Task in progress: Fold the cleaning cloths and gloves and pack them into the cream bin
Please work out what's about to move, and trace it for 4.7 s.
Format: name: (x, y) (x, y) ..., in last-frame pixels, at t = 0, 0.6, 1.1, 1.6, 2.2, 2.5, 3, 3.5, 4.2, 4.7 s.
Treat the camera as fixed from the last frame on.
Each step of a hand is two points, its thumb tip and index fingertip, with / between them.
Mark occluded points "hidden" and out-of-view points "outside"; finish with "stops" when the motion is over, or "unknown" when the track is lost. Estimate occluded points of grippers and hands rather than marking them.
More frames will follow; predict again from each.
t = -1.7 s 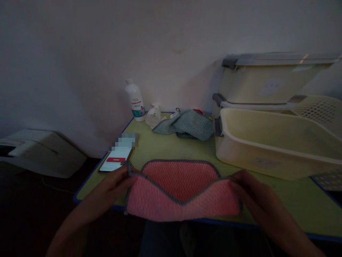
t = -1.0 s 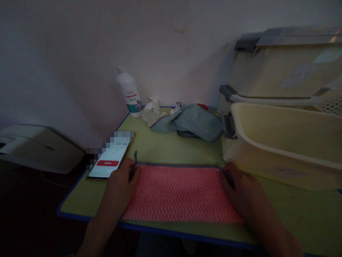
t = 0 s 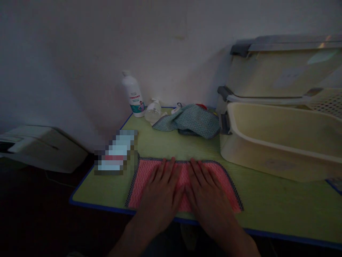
pink cleaning cloth with dark trim: (183, 185) (182, 186) (193, 191) (192, 185) (186, 165) (189, 163) (188, 163) (188, 162) (188, 168) (188, 169)
left hand: (182, 186)/(182, 166) (163, 194)/(164, 169) (171, 192)/(173, 165) (171, 212)/(175, 181) (177, 177)/(182, 169) (170, 173)/(172, 154) (165, 174)/(172, 152) (162, 170)/(175, 158) (187, 166)/(191, 150) (187, 174)/(189, 152)
right hand: (188, 185)/(185, 166) (196, 199)/(197, 170) (237, 227)/(223, 199) unknown

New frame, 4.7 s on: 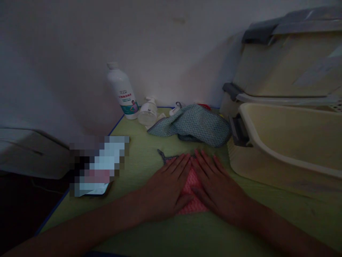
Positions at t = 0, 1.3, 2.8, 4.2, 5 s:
pink cleaning cloth with dark trim: (191, 186) (195, 191) (196, 197) (197, 213) (194, 195)
left hand: (190, 193)/(192, 163) (181, 181)/(175, 189) (177, 188)/(177, 172) (175, 204)/(175, 218) (165, 208)/(177, 208)
right hand: (192, 185)/(189, 160) (204, 175)/(198, 175) (212, 182)/(199, 157) (209, 202)/(212, 213) (205, 184)/(210, 188)

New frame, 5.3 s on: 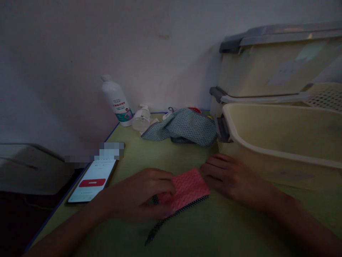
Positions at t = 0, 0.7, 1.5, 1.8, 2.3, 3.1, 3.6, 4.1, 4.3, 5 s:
pink cleaning cloth with dark trim: (183, 191) (186, 184) (174, 187) (174, 188) (177, 185) (179, 182) (177, 180) (178, 180) (178, 178) (179, 174)
left hand: (173, 206)/(170, 206) (202, 219)/(207, 186) (168, 222)/(175, 192) (167, 213)/(175, 193) (171, 201)/(174, 194) (165, 183)/(166, 184) (162, 180)/(164, 181) (162, 180)/(164, 180) (163, 180)/(165, 181) (164, 175)/(165, 177)
right hand: (201, 176)/(208, 183) (202, 179)/(202, 181) (181, 196)/(180, 190) (181, 193)/(181, 189) (178, 187)/(179, 186) (168, 208)/(165, 205) (170, 213)/(173, 217) (169, 206)/(167, 212) (167, 207)/(161, 208) (170, 204)/(157, 197)

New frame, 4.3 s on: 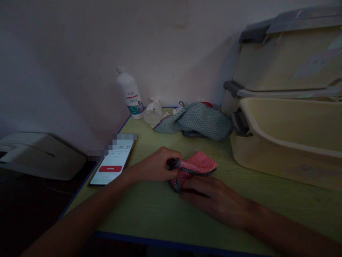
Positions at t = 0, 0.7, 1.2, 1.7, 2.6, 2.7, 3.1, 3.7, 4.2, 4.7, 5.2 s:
left hand: (177, 171)/(178, 171) (178, 166)/(179, 167) (179, 174)/(183, 173) (177, 179)/(183, 180) (176, 180)/(183, 180) (176, 180)/(183, 180) (178, 179)/(182, 180) (191, 177)/(189, 185) (192, 194)/(200, 173) (194, 192)/(206, 169) (196, 191)/(200, 181)
right hand: (182, 194)/(176, 196) (185, 192)/(171, 185) (189, 191)/(177, 184) (190, 194)/(183, 201) (189, 195)/(178, 197) (188, 190)/(177, 195) (184, 191)/(181, 196) (205, 163)/(200, 166) (203, 163)/(199, 165) (204, 164)/(197, 162) (190, 183)/(182, 159)

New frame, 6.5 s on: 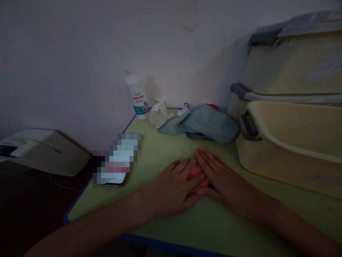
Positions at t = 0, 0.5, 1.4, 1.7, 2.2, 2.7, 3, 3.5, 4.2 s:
pink cleaning cloth with dark trim: (197, 176) (196, 179) (200, 173) (197, 167) (199, 161) (198, 166) (198, 163) (226, 153) outside
left hand: (201, 194)/(206, 177) (195, 199)/(207, 168) (190, 180)/(188, 168) (192, 171)/(185, 161) (186, 145)/(180, 157) (181, 144)/(175, 159) (178, 141)/(174, 156) (190, 117)/(182, 138) outside
right hand: (197, 189)/(193, 155) (202, 172)/(196, 156) (203, 174)/(200, 163) (205, 180)/(201, 166) (203, 173)/(203, 165) (205, 168)/(209, 175) (210, 166)/(218, 177) (264, 154)/(275, 179) outside

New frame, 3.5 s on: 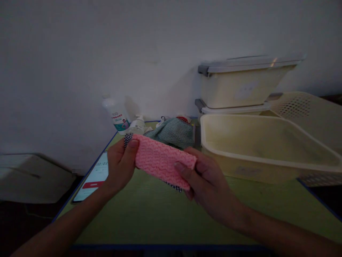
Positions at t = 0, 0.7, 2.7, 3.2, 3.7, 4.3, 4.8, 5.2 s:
pink cleaning cloth with dark trim: (161, 161) (274, 117) (259, 162) (248, 150) stops
grey-green cleaning cloth: (173, 133) (173, 133) (173, 133) (173, 133) (172, 142) (147, 133) (152, 126) (151, 129)
left hand: (140, 137)/(139, 152) (233, 121)/(235, 118) (242, 145)/(241, 147) (177, 129)/(174, 125) (166, 150)/(169, 150) (138, 129)/(135, 122) (142, 131)/(143, 123) (163, 138)/(158, 120)
right hand: (174, 160)/(183, 175) (292, 110)/(294, 124) (265, 164)/(246, 153) (258, 133)/(255, 129) (187, 183)/(186, 187) (179, 170)/(177, 173) (172, 173)/(170, 163) (172, 169)/(176, 156)

